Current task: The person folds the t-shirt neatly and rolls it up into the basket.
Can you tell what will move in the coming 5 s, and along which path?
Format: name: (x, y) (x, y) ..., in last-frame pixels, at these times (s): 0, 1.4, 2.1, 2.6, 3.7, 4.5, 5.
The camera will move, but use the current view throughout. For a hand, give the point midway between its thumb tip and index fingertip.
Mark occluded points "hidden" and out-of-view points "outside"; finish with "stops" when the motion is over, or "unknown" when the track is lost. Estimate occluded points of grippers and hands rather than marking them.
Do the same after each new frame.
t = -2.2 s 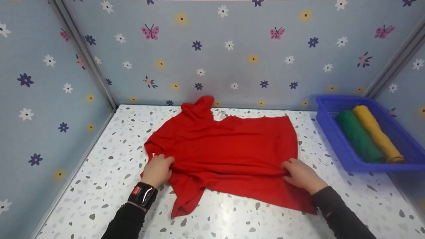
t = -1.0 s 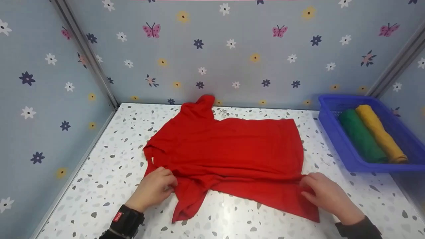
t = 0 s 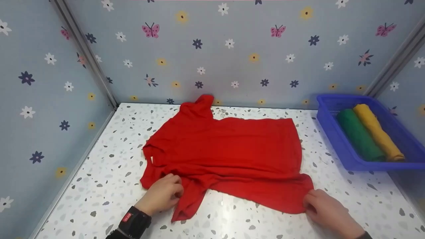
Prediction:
left hand: (174, 194) (158, 192) (167, 173) (152, 181) (185, 187) (129, 167) (125, 159)
right hand: (302, 207) (306, 208) (299, 190) (300, 191) (300, 193) (322, 202) (327, 204)

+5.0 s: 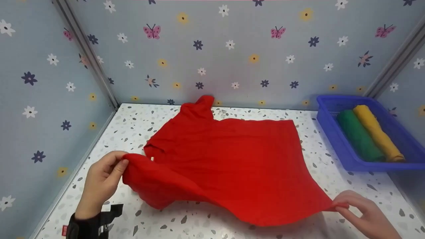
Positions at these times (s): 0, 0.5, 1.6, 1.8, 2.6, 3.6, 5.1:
red t-shirt: (227, 166) (227, 167) (226, 167) (226, 163) (227, 154) stops
left hand: (126, 158) (129, 160) (146, 151) (147, 140) (159, 115) (161, 124) (134, 176)
right hand: (327, 204) (323, 202) (316, 183) (318, 174) (315, 149) (301, 152) (305, 191)

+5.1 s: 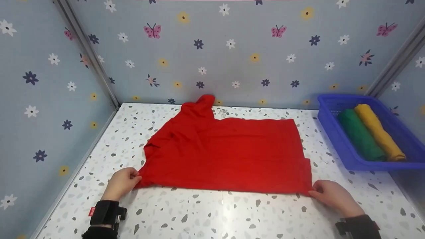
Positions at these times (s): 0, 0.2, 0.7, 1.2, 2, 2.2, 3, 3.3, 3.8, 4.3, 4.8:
red t-shirt: (227, 154) (227, 154) (227, 156) (227, 159) (226, 165) stops
left hand: (135, 175) (135, 177) (133, 182) (131, 188) (128, 198) (128, 200) (158, 164) (185, 146) (191, 145) (181, 147) (173, 157)
right hand: (306, 190) (307, 191) (310, 194) (313, 199) (315, 206) stops

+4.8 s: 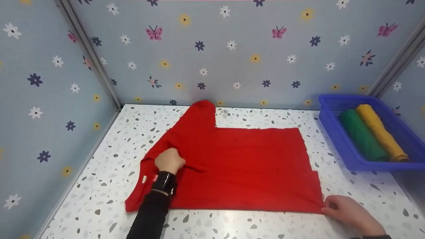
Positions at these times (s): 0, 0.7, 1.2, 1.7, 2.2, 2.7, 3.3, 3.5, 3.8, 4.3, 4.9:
left hand: (175, 158) (173, 142) (178, 146) (180, 140) (194, 130) (190, 131) (169, 136) (162, 135) (157, 135) (152, 139) (152, 143)
right hand: (317, 207) (316, 207) (317, 207) (316, 207) (318, 207) (317, 207) (317, 196) (314, 183) (310, 165) (302, 147) (299, 147)

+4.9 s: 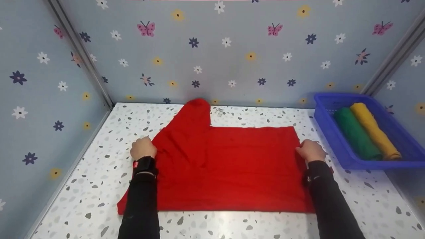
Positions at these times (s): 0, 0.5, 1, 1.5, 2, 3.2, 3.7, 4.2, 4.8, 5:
red t-shirt: (222, 168) (222, 168) (222, 169) (220, 175) (219, 184) stops
left hand: (145, 143) (146, 145) (146, 143) (142, 158) (131, 177) (156, 143) (165, 133) (169, 137) stops
right hand: (294, 146) (295, 148) (299, 146) (306, 159) (313, 176) (301, 161) stops

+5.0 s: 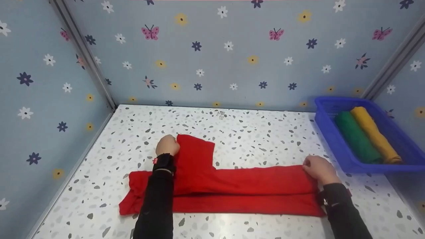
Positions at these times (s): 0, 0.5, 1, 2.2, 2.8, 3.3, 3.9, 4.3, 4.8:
red t-shirt: (221, 189) (222, 181) (223, 169) (222, 172) stops
left hand: (170, 142) (168, 115) (173, 95) (194, 130) (190, 150) (181, 176) (176, 176) (173, 152) (173, 129)
right hand: (299, 164) (308, 143) (307, 124) (293, 145) (293, 147) (292, 148) (294, 147) (297, 141) (296, 141)

